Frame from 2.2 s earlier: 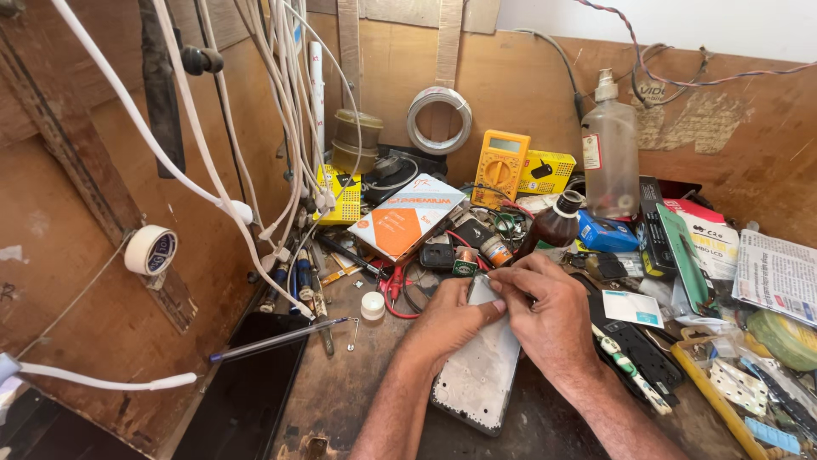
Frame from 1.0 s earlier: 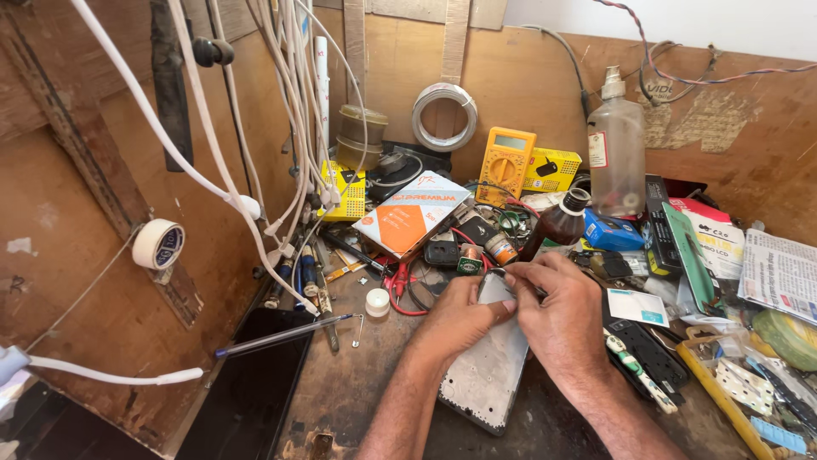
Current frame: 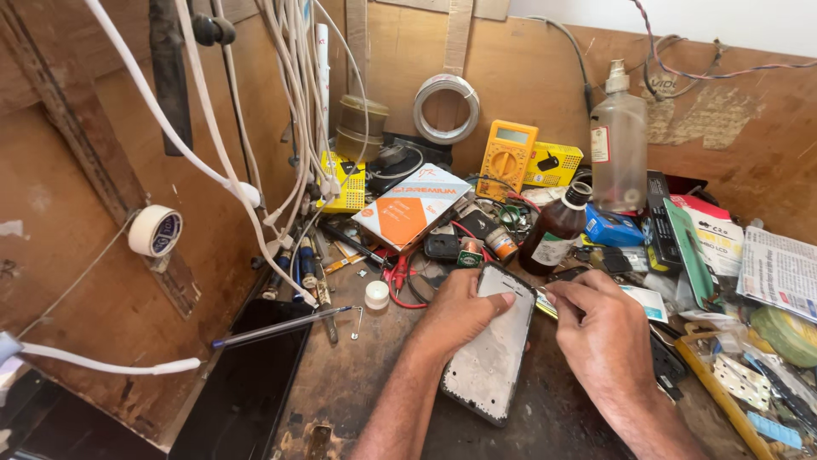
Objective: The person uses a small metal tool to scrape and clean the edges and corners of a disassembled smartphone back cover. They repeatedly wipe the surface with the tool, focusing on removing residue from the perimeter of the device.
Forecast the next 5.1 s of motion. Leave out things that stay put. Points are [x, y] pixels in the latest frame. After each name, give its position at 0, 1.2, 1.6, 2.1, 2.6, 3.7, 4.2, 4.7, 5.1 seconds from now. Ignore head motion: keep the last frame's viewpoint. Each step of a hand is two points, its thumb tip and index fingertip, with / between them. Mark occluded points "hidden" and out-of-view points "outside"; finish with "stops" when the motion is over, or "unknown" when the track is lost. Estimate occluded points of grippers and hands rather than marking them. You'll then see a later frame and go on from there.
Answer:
small metal scraping tool: [541, 290] [545, 298] [541, 291] [540, 290] [540, 294] [523, 278] [533, 285] [529, 286] [506, 272]
left hand: [511, 299]/[512, 283] [508, 298]/[500, 293] [509, 295]/[498, 278] [506, 296]/[496, 285] [507, 297]/[495, 282] [508, 296]/[506, 287] [507, 301]/[508, 283] [514, 305]/[518, 283] [516, 309]/[520, 297]
right hand: [551, 296]/[548, 286] [556, 308]/[553, 301] [552, 300]/[549, 295] [550, 302]/[547, 297] [550, 302]/[547, 296] [533, 287]/[531, 276] [543, 294]/[542, 281] [539, 293]/[536, 282] [516, 278]/[514, 267]

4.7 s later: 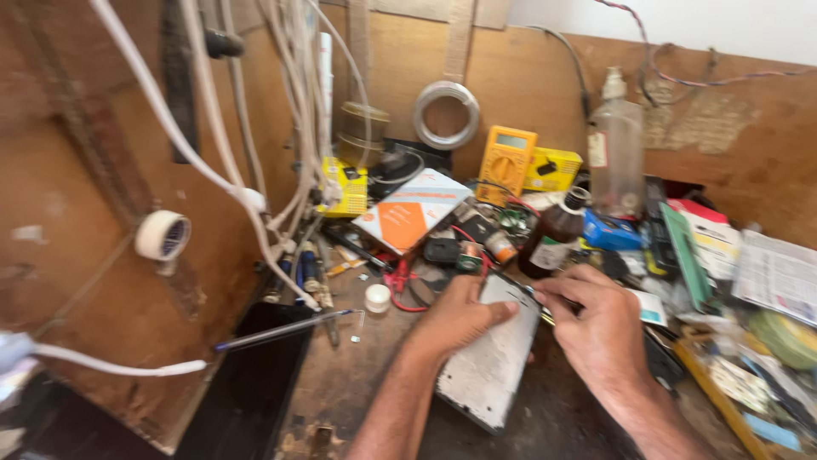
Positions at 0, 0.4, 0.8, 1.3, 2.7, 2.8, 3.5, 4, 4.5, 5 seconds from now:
gray smartphone back cover: [490, 350] [490, 353] [485, 355] [489, 354] [437, 278] [439, 279] [439, 288] [436, 292] [458, 298] [462, 301]
small metal scraping tool: [530, 287] [507, 274] [501, 281] [559, 286] [594, 398] [590, 396] [518, 327] [521, 323] [528, 336] [530, 336]
left hand: [515, 306]/[519, 285] [517, 311]/[521, 299] [514, 312]/[520, 298] [519, 309]/[524, 299] [442, 246]/[446, 230] [442, 246]/[444, 229] [447, 258]/[455, 250] [441, 261]/[448, 252] [463, 265]/[471, 256] [464, 269]/[472, 261]
right hand: [539, 295]/[537, 284] [517, 280]/[515, 270] [510, 292]/[508, 281] [536, 281]/[539, 290] [574, 323]/[548, 337] [578, 323]/[551, 326] [527, 341]/[527, 323] [528, 336]/[529, 320] [540, 346]/[540, 334] [538, 345]/[537, 336]

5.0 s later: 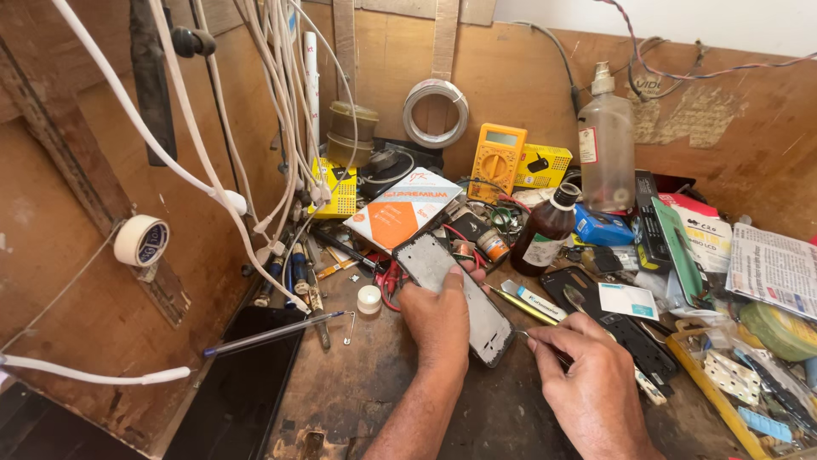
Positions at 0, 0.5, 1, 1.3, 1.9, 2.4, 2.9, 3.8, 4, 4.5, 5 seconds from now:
gray smartphone back cover: [456, 299] [454, 299] [457, 299] [456, 299] [457, 302] [463, 302] [464, 303] [461, 304] [461, 299] [467, 304] [467, 312]
small metal scraping tool: [525, 333] [523, 332] [521, 327] [527, 336] [516, 328] [508, 308] [491, 281] [502, 286] [493, 280] [519, 286] [524, 314]
left hand: [458, 267]/[466, 258] [458, 269]/[466, 261] [460, 270]/[469, 264] [461, 271]/[469, 264] [461, 275]/[465, 259] [467, 275]/[474, 266] [471, 274]/[478, 266] [466, 270]/[474, 263] [466, 266]/[473, 257] [467, 266]/[470, 261] [464, 270]/[439, 237]
right hand: [533, 342]/[532, 333] [534, 343]/[532, 333] [530, 339]/[527, 329] [536, 348]/[533, 336] [526, 336]/[525, 325] [519, 320]/[516, 310] [504, 291]/[499, 280] [506, 297]/[502, 283] [501, 287]/[498, 273] [529, 292]/[531, 279] [530, 326]/[534, 315]

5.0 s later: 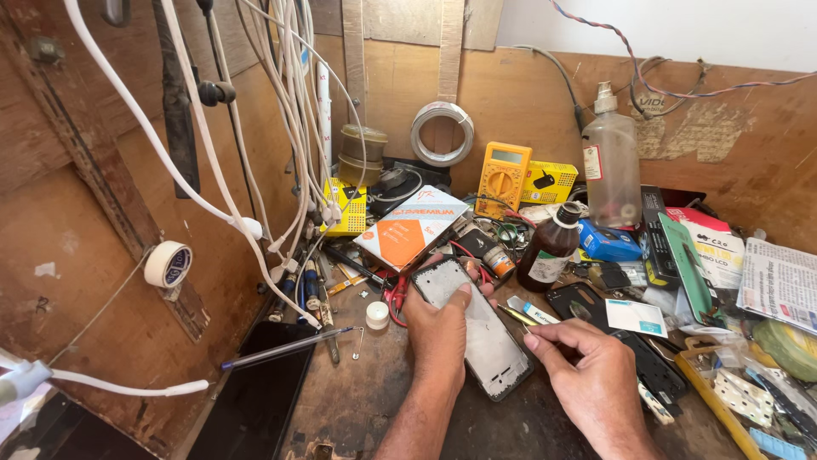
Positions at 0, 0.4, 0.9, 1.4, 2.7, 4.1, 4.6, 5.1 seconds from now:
small metal scraping tool: [529, 330] [525, 338] [523, 340] [519, 338] [478, 280] [461, 263] stops
right hand: [534, 341]/[538, 331] [530, 348]/[533, 340] [528, 347]/[532, 339] [525, 346]/[529, 340] [483, 292]/[487, 286] [470, 269]/[473, 263] [465, 269]/[465, 258] [464, 270]/[463, 257]

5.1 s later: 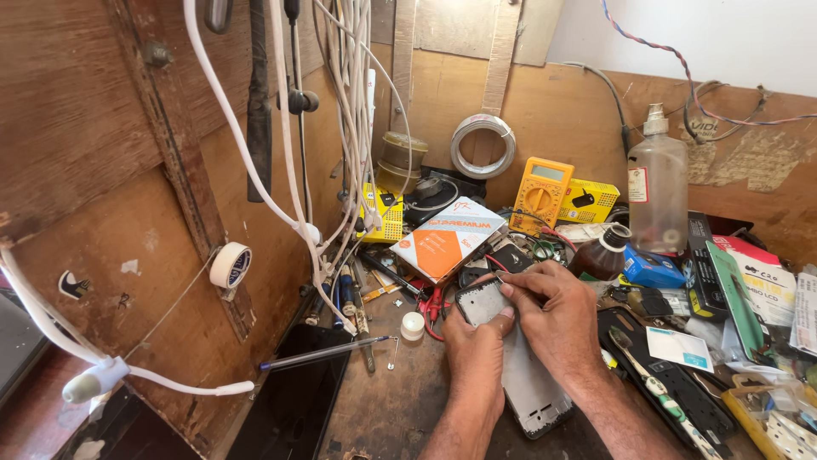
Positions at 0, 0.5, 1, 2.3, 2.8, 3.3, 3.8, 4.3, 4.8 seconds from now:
small metal scraping tool: [500, 279] [500, 278] [517, 277] [503, 281] [509, 289] [531, 323] [555, 366] [577, 398] [565, 383]
right hand: [507, 290]/[506, 276] [507, 288]/[506, 275] [526, 281]/[528, 277] [511, 288]/[511, 279] [518, 297]/[520, 288] [534, 328]/[540, 320] [558, 369]/[564, 365] [576, 402]/[583, 393] [573, 389]/[581, 384]

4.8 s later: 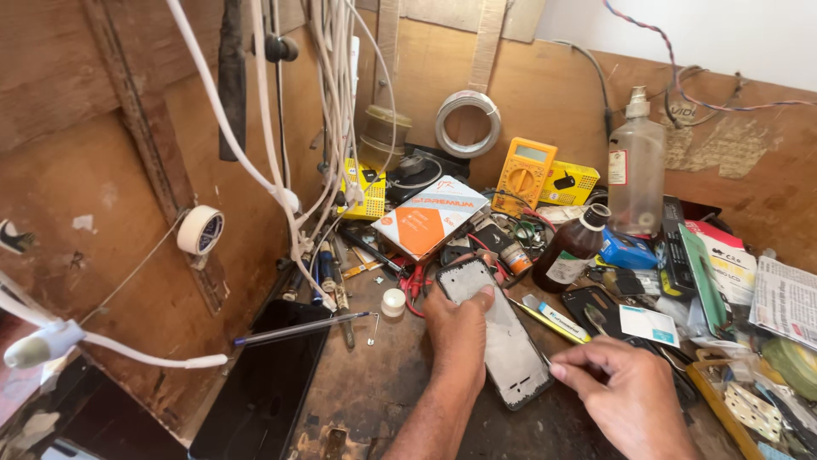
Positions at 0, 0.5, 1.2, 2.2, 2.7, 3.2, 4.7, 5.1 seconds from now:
small metal scraping tool: [548, 360] [544, 347] [511, 296] [495, 262] [498, 260] [486, 261] stops
right hand: [555, 366]/[563, 361] [548, 350]/[555, 346] [517, 302]/[525, 300] [501, 270]/[505, 261] [507, 266]/[507, 258] [497, 266]/[497, 258] stops

